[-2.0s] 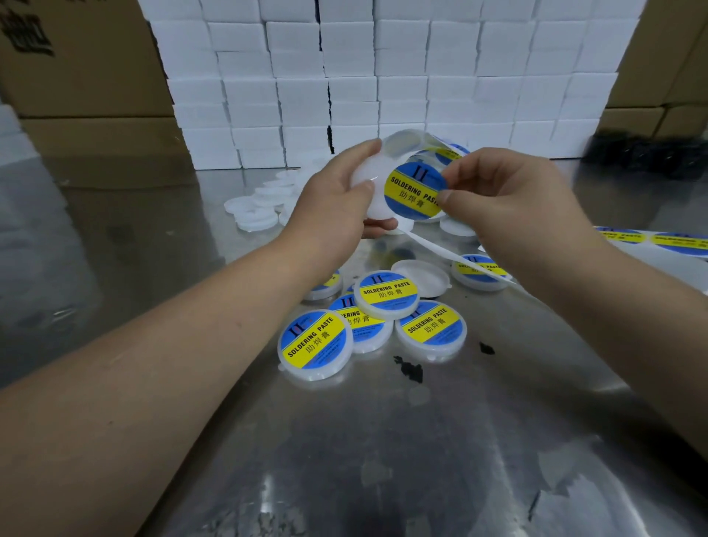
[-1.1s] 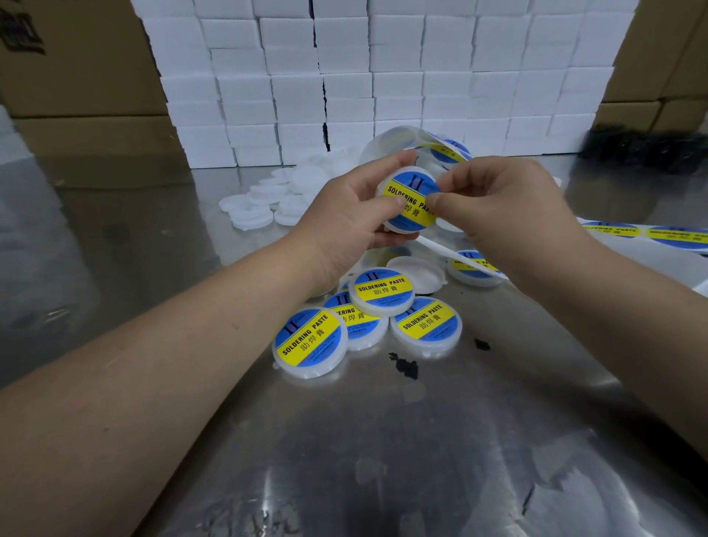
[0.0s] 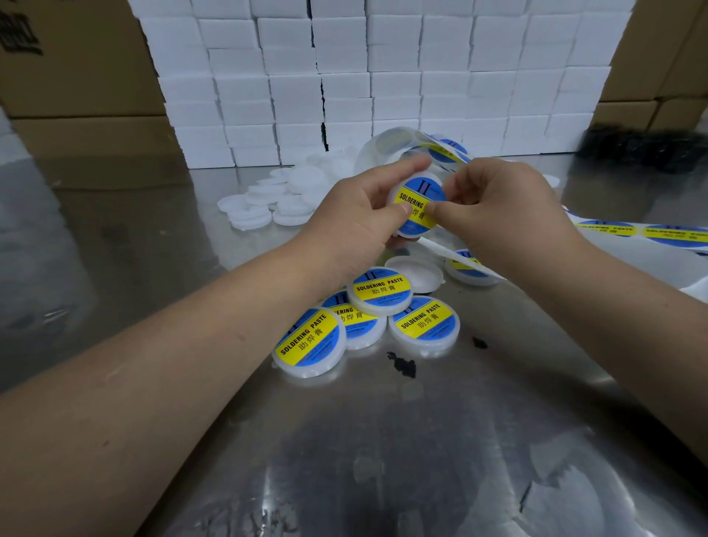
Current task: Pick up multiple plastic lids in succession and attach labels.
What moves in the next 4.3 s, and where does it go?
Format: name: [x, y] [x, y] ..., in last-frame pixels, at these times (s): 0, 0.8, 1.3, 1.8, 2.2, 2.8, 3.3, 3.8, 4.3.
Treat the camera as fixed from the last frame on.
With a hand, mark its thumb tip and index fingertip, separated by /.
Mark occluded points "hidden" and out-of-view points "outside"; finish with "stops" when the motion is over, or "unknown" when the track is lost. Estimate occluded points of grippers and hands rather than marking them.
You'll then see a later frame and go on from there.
white round plastic lid: [418, 206] [423, 214] [378, 219] [359, 261] stops
white round plastic lid: hidden hidden hidden hidden hidden [337, 235] [354, 221] [378, 202] [383, 215]
round blue and yellow label: [419, 206] [421, 216] [378, 217] [358, 258] stops
round blue and yellow label: hidden hidden hidden hidden [411, 209] [420, 219] [404, 218] [409, 186] [406, 206]
round blue and yellow label: hidden hidden hidden hidden [377, 192] [387, 216] [365, 210] [381, 164] [388, 180]
left hand: [411, 203]/[437, 143] [413, 165]/[414, 200] [355, 184]/[353, 213] [301, 221]/[316, 209] [322, 199]/[339, 214] [339, 238]/[326, 250] [340, 164]/[333, 187] [419, 194]/[400, 182] [425, 207]/[413, 182]
right hand: [423, 197]/[440, 199] [412, 176]/[454, 212] [431, 187]/[436, 183] [453, 231]/[429, 228] [481, 216]/[461, 201] [446, 198]/[434, 199] [437, 189]/[435, 210] [431, 171]/[422, 176] [420, 196]/[412, 162]

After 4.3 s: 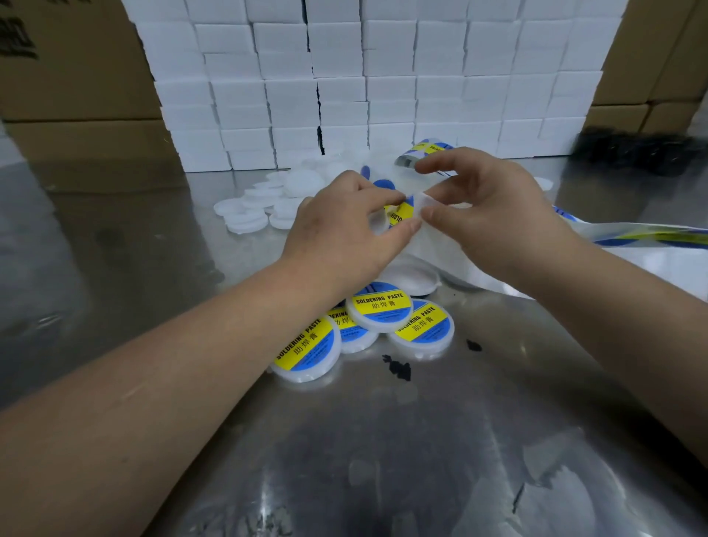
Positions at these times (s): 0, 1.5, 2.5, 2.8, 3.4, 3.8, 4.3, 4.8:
white round plastic lid: [378, 219] [346, 198] [357, 197] [362, 200] [389, 205] [394, 210] stops
round blue and yellow label: [400, 210] [421, 197] [405, 184] [400, 189] [393, 208] [395, 210] stops
round blue and yellow label: [383, 185] [396, 239] hidden hidden hidden hidden hidden hidden
left hand: [420, 210]/[407, 186] [393, 180]/[353, 183] [358, 169]/[363, 136] [352, 185]/[385, 164] [396, 178]/[418, 166] [409, 193]/[422, 170] [412, 193]/[425, 173] [410, 192]/[431, 173]
right hand: [414, 200]/[406, 167] [437, 152]/[437, 223] [419, 184]/[419, 196] [413, 194]/[410, 196] [402, 204]/[399, 212] [406, 204]/[407, 216] [404, 211]/[408, 219] [405, 211]/[409, 229]

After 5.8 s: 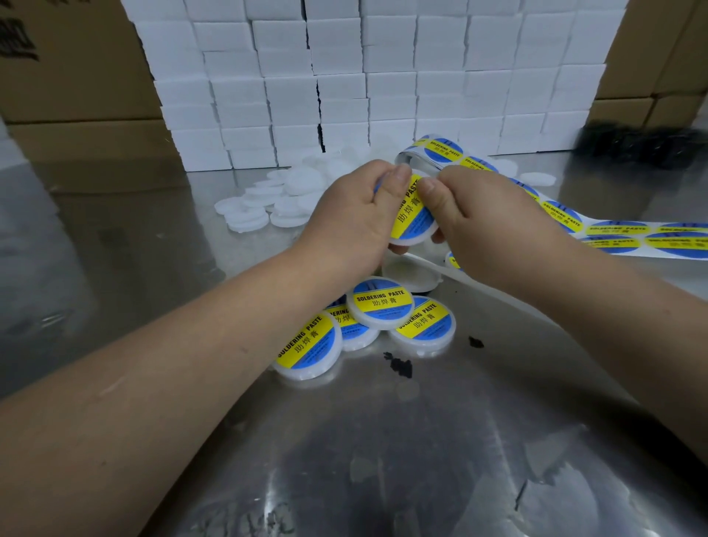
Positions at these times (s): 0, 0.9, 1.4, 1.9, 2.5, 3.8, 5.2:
white round plastic lid: [412, 208] [364, 259] [353, 265] stops
white round plastic lid: hidden hidden hidden hidden hidden [371, 206] [355, 184]
round blue and yellow label: [412, 208] [365, 257] [353, 263] stops
round blue and yellow label: hidden hidden hidden [413, 222] [410, 223] [394, 192] [419, 185]
round blue and yellow label: hidden hidden hidden [370, 215] [364, 219] [383, 160] [369, 216]
left hand: [406, 159]/[411, 199] [368, 188]/[387, 226] [372, 227]/[376, 240] [275, 233]/[286, 232] [272, 227]/[270, 223] [407, 199]/[396, 189] [408, 199]/[362, 161]
right hand: [415, 166]/[427, 207] [421, 235]/[414, 216] [432, 245]/[423, 248] [469, 200]/[442, 184] [455, 196]/[447, 202] [413, 191]/[409, 212] [435, 178]/[442, 201]

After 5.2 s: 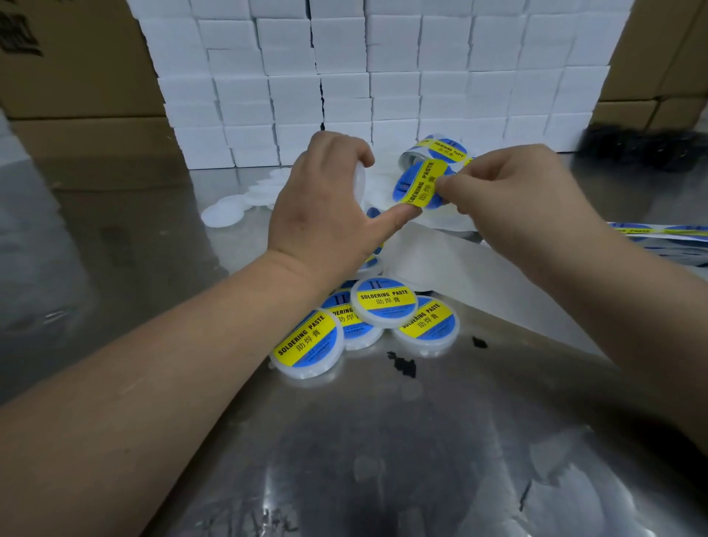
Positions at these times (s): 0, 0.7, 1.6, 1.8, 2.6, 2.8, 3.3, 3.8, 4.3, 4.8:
white round plastic lid: [360, 183] [377, 189] [399, 197] [400, 198] [404, 200] [416, 208] [387, 219] [374, 279] stops
round blue and yellow label: [424, 185] [404, 187] [401, 197] [401, 199] [406, 199] [417, 207] [388, 217] [375, 276] stops
round blue and yellow label: [374, 215] [374, 215] hidden hidden hidden hidden hidden [381, 228] [386, 220] [367, 229]
left hand: [413, 198]/[367, 160] [370, 174]/[385, 164] [405, 180]/[418, 152] [406, 184]/[420, 155] [385, 197]/[422, 162] [394, 176]/[429, 175] [376, 154]/[361, 211] [307, 174]/[328, 184] [313, 224]/[321, 214] [314, 237]/[315, 244]
right hand: [440, 178]/[447, 201] [419, 185]/[418, 209] [420, 189]/[430, 226] [419, 189]/[426, 224] [423, 184]/[446, 208] [416, 175]/[436, 218] [429, 165]/[443, 209] [449, 216]/[441, 206] [476, 196]/[466, 206] [401, 218]/[410, 203]

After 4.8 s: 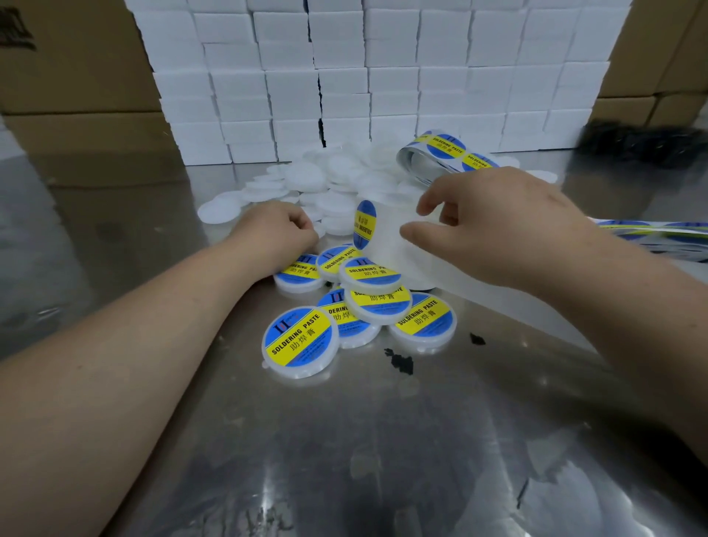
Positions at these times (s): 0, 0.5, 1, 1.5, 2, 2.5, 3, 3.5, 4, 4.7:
white round plastic lid: [316, 229] [337, 225] [362, 219] [363, 217] [377, 221] [378, 216] [383, 220] [360, 200] [337, 178] hidden
round blue and yellow label: [364, 225] [363, 223] [394, 231] [396, 229] [414, 242] [398, 213] [407, 220] [379, 192] [412, 177] [418, 164]
left hand: [311, 233]/[312, 240] [343, 179]/[357, 195] [394, 222]/[390, 222] [407, 227]/[402, 196] [413, 233]/[413, 216] [430, 230]/[394, 212] [428, 227]/[407, 220] [364, 177]/[356, 190] [387, 160]/[348, 166] [371, 171]/[341, 168]
right hand: [399, 214]/[407, 199] [422, 220]/[409, 203] [459, 215]/[433, 217] [423, 230]/[443, 246] [418, 216]/[420, 224] [416, 199]/[411, 217] [414, 205]/[409, 229] [467, 191]/[447, 203] [437, 141]/[435, 209] [450, 163]/[437, 185]

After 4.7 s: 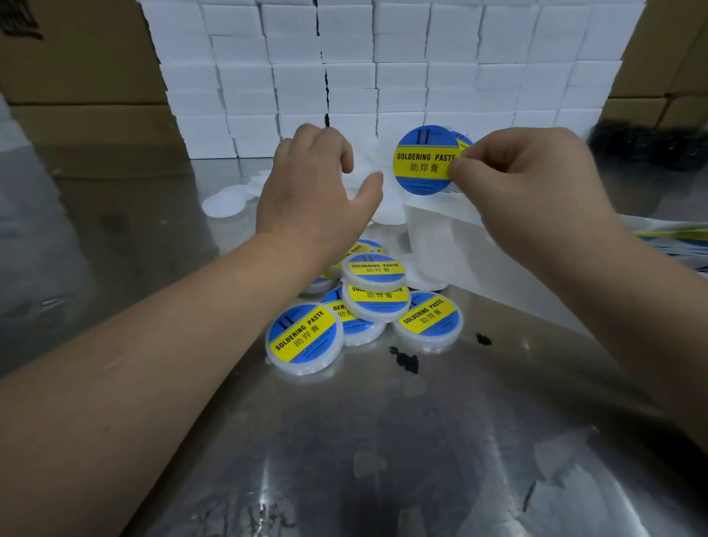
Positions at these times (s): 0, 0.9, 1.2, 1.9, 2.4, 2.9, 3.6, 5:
white round plastic lid: hidden [351, 165] [372, 162] [401, 174] [407, 178] stops
round blue and yellow label: [427, 161] [409, 172] [412, 159] [407, 175] [409, 178] stops
left hand: [379, 166]/[348, 163] [332, 139]/[358, 138] [353, 137]/[378, 114] [398, 144]/[418, 135] [412, 156]/[423, 135] [415, 157]/[426, 136] [414, 163]/[429, 139] [409, 149]/[428, 136]
right hand: [460, 160]/[446, 183] [430, 176]/[432, 200] [435, 164]/[431, 185] [431, 169]/[428, 200] [433, 173]/[436, 218] [434, 174]/[420, 210] [432, 175]/[421, 221] [443, 145]/[450, 195]

